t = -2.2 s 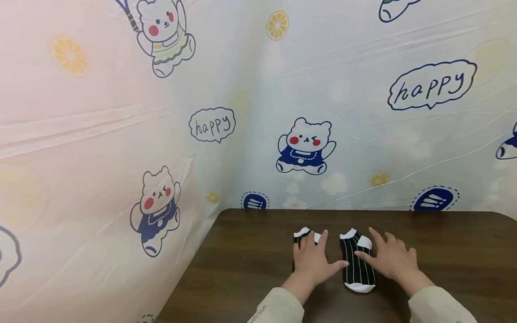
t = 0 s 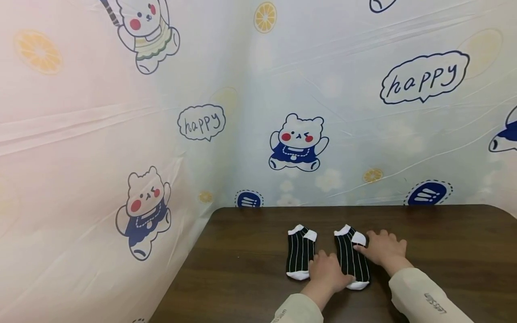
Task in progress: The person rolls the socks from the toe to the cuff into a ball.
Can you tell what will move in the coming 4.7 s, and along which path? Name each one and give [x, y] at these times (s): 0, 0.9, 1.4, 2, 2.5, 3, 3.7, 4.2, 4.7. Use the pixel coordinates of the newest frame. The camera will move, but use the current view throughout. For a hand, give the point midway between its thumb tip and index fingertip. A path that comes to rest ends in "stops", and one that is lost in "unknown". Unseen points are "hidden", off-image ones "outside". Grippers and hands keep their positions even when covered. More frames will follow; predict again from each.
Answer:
black striped ankle sock with white toe, heel and cuff: [351, 257] [351, 257] [351, 257] [353, 258] [352, 259] [351, 256] [349, 253] [346, 250] [337, 250]
left hand: [337, 271] [337, 277] [337, 277] [338, 279] [338, 279] [336, 276] [333, 272] [330, 270] [321, 270]
right hand: [355, 242] [355, 246] [355, 246] [355, 245] [355, 242] [355, 238] [353, 233] [349, 229] [341, 229]

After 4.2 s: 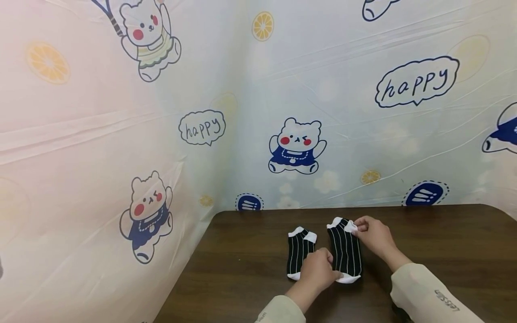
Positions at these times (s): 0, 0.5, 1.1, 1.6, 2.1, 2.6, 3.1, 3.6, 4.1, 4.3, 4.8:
black striped ankle sock with white toe, heel and cuff: [345, 250] [336, 250] [327, 251] [319, 253] [309, 253] [304, 250] stops
left hand: [329, 269] [321, 270] [312, 271] [304, 272] [294, 271] [288, 269] [283, 266] stops
right hand: [348, 230] [340, 229] [330, 231] [321, 232] [312, 233] [307, 231] [303, 231] [303, 232] [304, 236] stops

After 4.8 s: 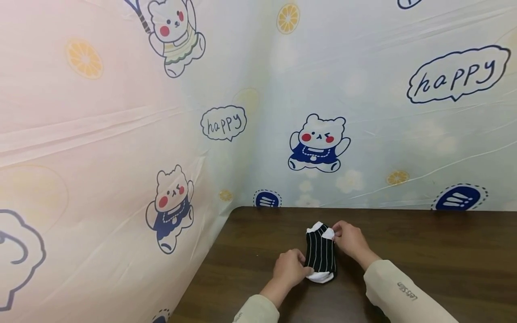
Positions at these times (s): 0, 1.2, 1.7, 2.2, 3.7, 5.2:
black striped ankle sock with white toe, heel and cuff: [314, 244] [314, 244] [314, 244] [333, 263] [328, 262] [327, 266]
left hand: [301, 268] [302, 276] [306, 277] [307, 278] [310, 283] [315, 281]
right hand: [327, 235] [332, 244] [332, 253] [331, 263] [326, 281] [328, 285]

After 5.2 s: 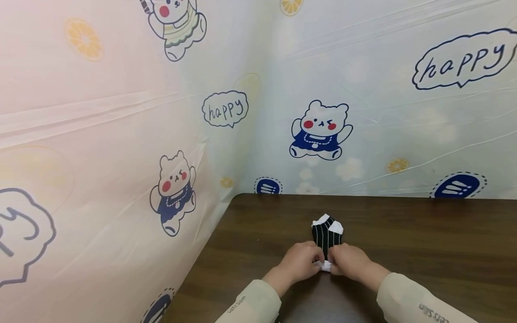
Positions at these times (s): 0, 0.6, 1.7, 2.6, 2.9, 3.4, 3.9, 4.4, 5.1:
black striped ankle sock with white toe, heel and cuff: [327, 250] [330, 251] [330, 251] [328, 264] stops

